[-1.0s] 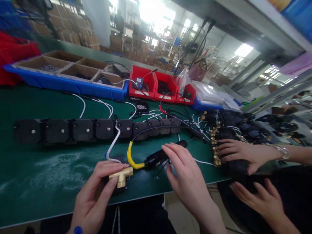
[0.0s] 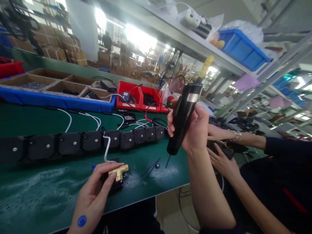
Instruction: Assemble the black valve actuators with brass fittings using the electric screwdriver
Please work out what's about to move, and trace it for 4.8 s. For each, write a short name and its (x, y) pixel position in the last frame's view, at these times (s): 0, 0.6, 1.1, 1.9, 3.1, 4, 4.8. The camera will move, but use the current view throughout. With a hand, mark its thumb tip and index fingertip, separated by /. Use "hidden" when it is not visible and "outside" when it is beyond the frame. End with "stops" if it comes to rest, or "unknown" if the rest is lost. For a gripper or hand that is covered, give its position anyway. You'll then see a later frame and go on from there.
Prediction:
black electric screwdriver with yellow cord end: (184, 117) (170, 127) (169, 127) (167, 133) (152, 139) (174, 136) (183, 118)
round blue sticker cap: (82, 220) (83, 217) (84, 219) (81, 219) (81, 219) (75, 213) (85, 231)
left hand: (114, 172)/(120, 166) (114, 173)/(120, 168) (115, 172)/(122, 168) (118, 173)/(125, 167) (118, 173)/(125, 167) (118, 173)/(128, 172) (117, 181)/(119, 177)
right hand: (192, 102)/(173, 103) (184, 109)/(159, 114) (184, 106)/(158, 116) unknown

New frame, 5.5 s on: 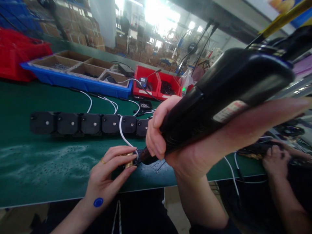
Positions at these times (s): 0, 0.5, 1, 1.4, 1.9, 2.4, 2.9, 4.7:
black valve actuator with brass fitting: (129, 162) (129, 162) (131, 163) (134, 165) (133, 168) stops
round blue sticker cap: (98, 202) (98, 201) (95, 206) (101, 178) (110, 175) (110, 175) (113, 173) (114, 177)
left hand: (131, 164)/(137, 161) (132, 164)/(138, 161) (122, 157)/(132, 152) (132, 145)/(136, 148) (137, 143)/(135, 155) (136, 144)/(135, 155) (138, 143)/(137, 155) (138, 145)/(138, 156)

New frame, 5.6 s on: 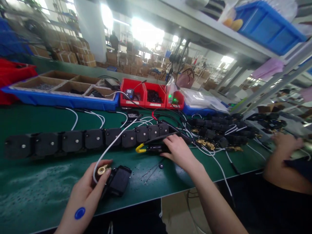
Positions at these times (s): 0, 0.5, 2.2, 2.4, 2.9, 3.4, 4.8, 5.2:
black valve actuator with brass fitting: (115, 180) (112, 174) hidden (100, 178) (104, 182) (96, 187) (116, 181) (113, 177)
small black round knob: (161, 166) (160, 166) (122, 160) (124, 160) (131, 171) hidden (121, 166) (119, 165)
round blue sticker cap: (80, 213) hidden hidden hidden hidden outside hidden hidden
left hand: (111, 168)/(110, 163) (116, 187)/(118, 161) unknown
right hand: (162, 153)/(163, 146) (160, 170)/(158, 166) (137, 164)/(129, 158) (127, 166)/(121, 157) (136, 173)/(131, 176) (134, 179)/(127, 174) (122, 172)/(119, 174) (138, 163)/(133, 165)

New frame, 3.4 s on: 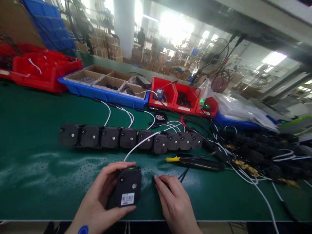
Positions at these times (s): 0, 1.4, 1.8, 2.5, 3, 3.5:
black valve actuator with brass fitting: (128, 188) (147, 187) (144, 182) (151, 176) (142, 178) (137, 178)
small black round knob: hidden (156, 174) (151, 170) (154, 165) (141, 168) (137, 168)
round blue sticker cap: (83, 230) hidden hidden (127, 216) (113, 218) (107, 215)
left hand: (133, 201)/(125, 169) (150, 189)/(153, 170) (147, 190)/(146, 168) (155, 183)/(155, 163) (139, 169)/(145, 166) (133, 168)/(137, 165)
right hand: (161, 187)/(153, 178) (156, 181)/(154, 183) (171, 173)/(164, 173) (168, 170)/(160, 172) (166, 169)/(161, 171) (141, 168)/(139, 174)

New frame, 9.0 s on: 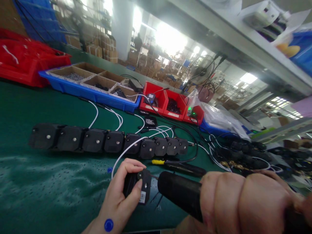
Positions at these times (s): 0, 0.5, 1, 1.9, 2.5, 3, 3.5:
black valve actuator with brass fitting: (139, 187) (139, 187) (139, 186) (134, 188) (140, 187) (139, 186) (139, 193)
black electric screwdriver with red cord end: hidden hidden (216, 194) (218, 122) (199, 150) stops
round blue sticker cap: (109, 225) (109, 225) (108, 225) (108, 224) (109, 223) (129, 201) (145, 183)
left hand: (136, 177)/(139, 174) (135, 177)/(138, 175) (136, 177)/(140, 175) (132, 176)/(134, 175) (140, 179)/(142, 176) (139, 179)/(141, 176) (139, 186)/(146, 178)

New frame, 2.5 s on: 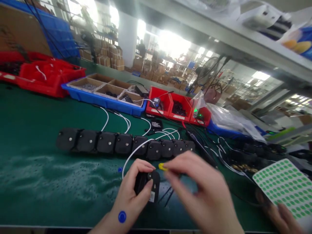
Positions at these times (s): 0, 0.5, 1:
round blue sticker cap: (122, 216) (139, 198) (154, 181)
right hand: (176, 152)/(174, 153) (269, 184)/(268, 191) (156, 180)/(157, 184)

